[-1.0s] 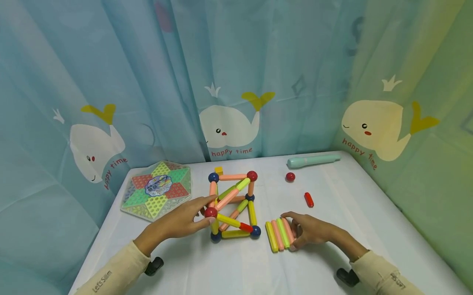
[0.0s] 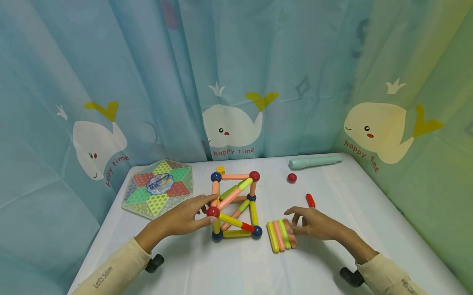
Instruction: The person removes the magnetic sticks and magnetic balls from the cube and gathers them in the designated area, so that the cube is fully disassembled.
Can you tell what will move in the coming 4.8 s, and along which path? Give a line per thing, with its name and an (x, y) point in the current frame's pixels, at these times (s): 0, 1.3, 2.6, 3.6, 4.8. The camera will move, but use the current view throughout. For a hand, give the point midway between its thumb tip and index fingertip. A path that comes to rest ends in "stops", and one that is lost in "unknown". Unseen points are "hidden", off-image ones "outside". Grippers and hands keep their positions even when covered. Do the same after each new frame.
short red magnetic stick: (248, 228) hidden (245, 225) (248, 219) (289, 210)
right hand: (294, 224) (231, 222) (240, 226) (250, 220) (294, 211)

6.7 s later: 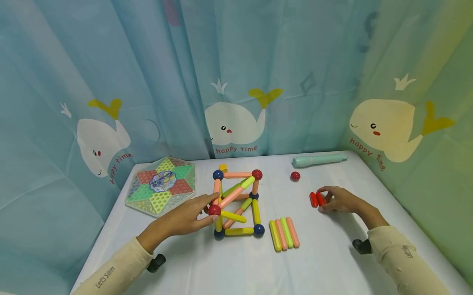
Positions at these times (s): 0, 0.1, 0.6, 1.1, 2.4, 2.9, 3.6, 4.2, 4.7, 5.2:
long yellow magnetic stick: (234, 216) (234, 216) (234, 216) (227, 218) (233, 225) (275, 226) (301, 231) (299, 232) (299, 233) (295, 232)
right hand: (328, 202) (328, 202) (291, 198) (238, 215) (231, 224) (271, 215) (306, 224) (304, 232) (306, 231) (298, 206)

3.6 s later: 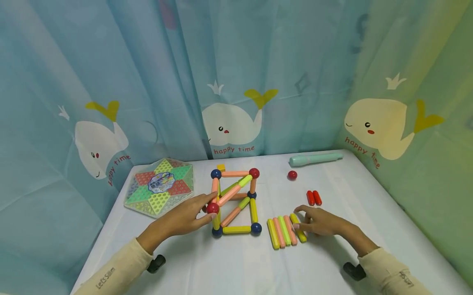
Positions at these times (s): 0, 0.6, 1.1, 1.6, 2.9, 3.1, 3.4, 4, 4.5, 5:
long yellow magnetic stick: (298, 228) (296, 228) (295, 229) (289, 224) stops
long pink magnetic stick: (228, 195) (228, 195) (228, 195) (228, 195) (228, 195) (226, 197) (224, 199) (225, 200) (240, 201) (255, 205)
right hand: (303, 222) (301, 229) (303, 228) (295, 204) (254, 190) (239, 199) (230, 206) (229, 205) (236, 205) (257, 201)

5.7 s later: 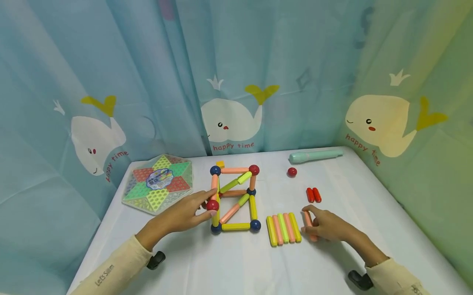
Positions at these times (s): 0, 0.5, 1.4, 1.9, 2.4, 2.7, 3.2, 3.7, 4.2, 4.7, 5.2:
long pink magnetic stick: (310, 225) (304, 226) (297, 222) stops
short green magnetic stick: (245, 177) (245, 177) (245, 177) (245, 177) (244, 176) (244, 173) (246, 167) (252, 163) (266, 169) (317, 198) (327, 193)
right hand: (311, 222) (309, 226) (297, 199) (259, 174) (254, 177) (254, 174) (256, 171) (261, 167) (274, 175) (322, 198) (331, 194)

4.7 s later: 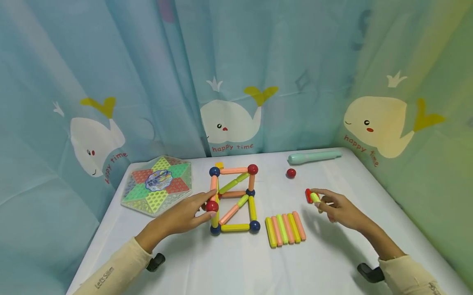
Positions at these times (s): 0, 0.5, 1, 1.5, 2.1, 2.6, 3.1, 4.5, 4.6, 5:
short green magnetic stick: (316, 198) (326, 194) (322, 195) (320, 195) (319, 195) (317, 192) stops
right hand: (321, 198) (330, 194) (329, 198) (327, 198) (327, 196) (301, 174) (259, 170) stops

